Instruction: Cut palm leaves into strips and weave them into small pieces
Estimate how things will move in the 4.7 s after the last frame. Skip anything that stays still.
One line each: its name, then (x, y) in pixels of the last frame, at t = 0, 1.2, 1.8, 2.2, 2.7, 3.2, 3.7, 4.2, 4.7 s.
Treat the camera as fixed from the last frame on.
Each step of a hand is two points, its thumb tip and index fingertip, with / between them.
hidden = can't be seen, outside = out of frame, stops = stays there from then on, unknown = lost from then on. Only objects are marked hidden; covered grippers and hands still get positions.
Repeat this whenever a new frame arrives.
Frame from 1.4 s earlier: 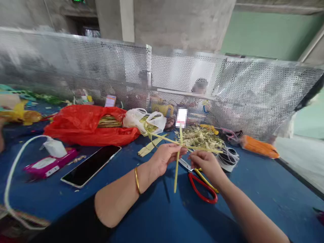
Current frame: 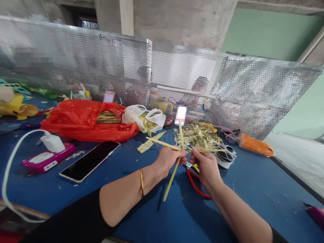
woven palm leaf strips: (183, 151) (185, 152) (190, 155) (193, 162) (193, 165) (182, 145) (182, 150) (182, 150) (193, 146)
left hand: (192, 152)/(187, 155) (189, 151)/(188, 156) (198, 156)/(193, 164) (199, 163)/(192, 175) (201, 168)/(196, 177) (185, 144)/(186, 144) (186, 148)/(184, 147) (184, 147)/(182, 145) (181, 143)/(183, 142)
right hand: (191, 148)/(194, 154) (195, 144)/(194, 142) (192, 146)/(193, 154) (188, 151)/(190, 159) (190, 150)/(190, 157) (187, 152)/(190, 157) (181, 158)/(187, 169) (182, 157)/(183, 166) (192, 148)/(193, 153)

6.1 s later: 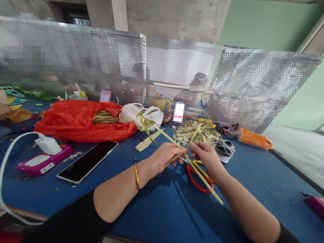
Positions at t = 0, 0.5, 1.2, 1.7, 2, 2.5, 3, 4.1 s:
woven palm leaf strips: (185, 151) (187, 157) (187, 159) (181, 149) (179, 150) (182, 149) (182, 148) (178, 149)
left hand: (189, 149)/(188, 155) (189, 155)/(188, 161) (192, 159)/(184, 173) (180, 146)/(185, 151) (179, 144)/(186, 150) (183, 147)/(186, 150) (185, 151)/(181, 153) (180, 147)/(180, 145)
right hand: (188, 142)/(189, 148) (189, 142)/(195, 156) (194, 142)/(195, 146) (189, 150)/(189, 153) (183, 155)/(183, 160) (186, 153)/(186, 159) (174, 165)/(172, 166) (184, 155)/(178, 156)

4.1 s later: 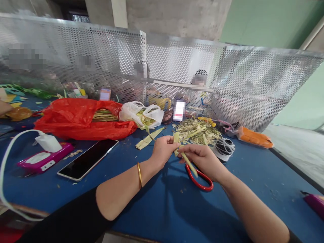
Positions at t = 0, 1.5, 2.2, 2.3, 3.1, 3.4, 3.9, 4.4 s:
woven palm leaf strips: (178, 147) (189, 153) (183, 147) (182, 147) (188, 157) (190, 161) (191, 158) (185, 146)
left hand: (181, 145)/(180, 144) (195, 159)/(188, 157) (191, 153)/(185, 151) (188, 151)/(183, 150) (190, 161)/(188, 163) (189, 165)/(190, 166) (198, 164)/(189, 168) (191, 150)/(188, 156)
right hand: (184, 153)/(178, 155) (216, 156)/(204, 157) (194, 142)/(196, 153) (193, 150)/(197, 161) (188, 149)/(191, 151) (193, 150)/(197, 157) (195, 139)/(197, 146) (207, 132)/(209, 135)

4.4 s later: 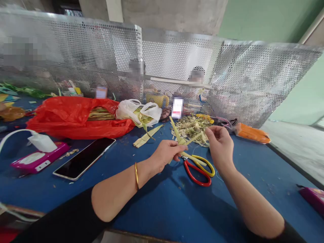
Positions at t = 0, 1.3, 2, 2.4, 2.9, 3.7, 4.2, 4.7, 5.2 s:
woven palm leaf strips: (182, 143) (178, 140) (180, 142) (180, 146) (184, 150) (181, 146) (181, 146) (180, 148) (179, 144)
left hand: (189, 147)/(186, 153) (189, 145)/(182, 148) (183, 137)/(181, 145) (189, 143)/(177, 150) (192, 143)/(181, 155) (184, 142)/(181, 149) (189, 148)/(183, 150) (190, 147)/(183, 150) (179, 136)/(182, 143)
right hand: (205, 129)/(207, 131) (177, 156)/(178, 160) (185, 146)/(187, 153) (181, 152)/(184, 160) (191, 140)/(191, 147) (182, 154)/(178, 155) (172, 164)/(176, 168) (166, 173)/(173, 178) (182, 151)/(187, 157)

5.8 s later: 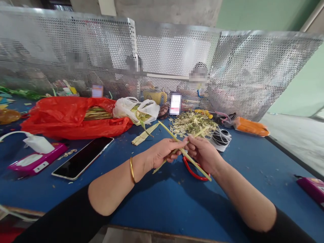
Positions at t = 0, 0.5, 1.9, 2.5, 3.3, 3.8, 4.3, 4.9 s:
woven palm leaf strips: (183, 146) (185, 149) (181, 145) (176, 142) (178, 141) (181, 139) (181, 138) (183, 156)
left hand: (192, 145)/(185, 151) (192, 150)/(188, 156) (187, 141)/(186, 150) (181, 142)/(178, 145) (186, 142)/(183, 141) (183, 140)/(184, 138) (177, 134)/(177, 139) (191, 154)/(188, 161)
right hand: (187, 135)/(186, 142) (196, 127)/(195, 142) (191, 136)/(190, 140) (183, 150)/(183, 156) (173, 156)/(176, 160) (187, 139)/(186, 144) (190, 138)/(187, 142) (187, 137)/(186, 141)

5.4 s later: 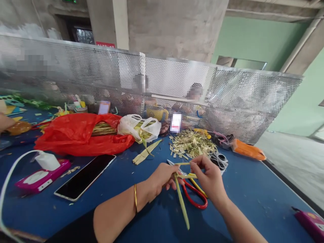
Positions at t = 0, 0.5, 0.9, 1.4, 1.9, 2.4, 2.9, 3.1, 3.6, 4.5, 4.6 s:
woven palm leaf strips: (178, 174) (176, 165) (175, 166) (180, 168) (172, 164) (182, 168) (181, 167) (177, 164) (183, 166) (182, 167) (182, 168)
left hand: (182, 164)/(183, 176) (177, 164)/(181, 164) (179, 161)/(182, 165) (184, 163)/(185, 166) (177, 163)/(176, 160) (185, 171)/(184, 171) (185, 170)/(182, 166) (179, 165)/(177, 162) (185, 170)/(183, 168) (182, 171)/(183, 170) (182, 173)/(184, 172)
right hand: (190, 162)/(191, 167) (185, 171)/(184, 174) (178, 177)/(175, 178) (183, 167)/(182, 170) (181, 171)/(174, 170) (186, 165)/(185, 171) (184, 168)/(185, 176) (185, 171)/(184, 170) (190, 162)/(185, 166) (184, 168)/(188, 181) (184, 168)/(187, 180)

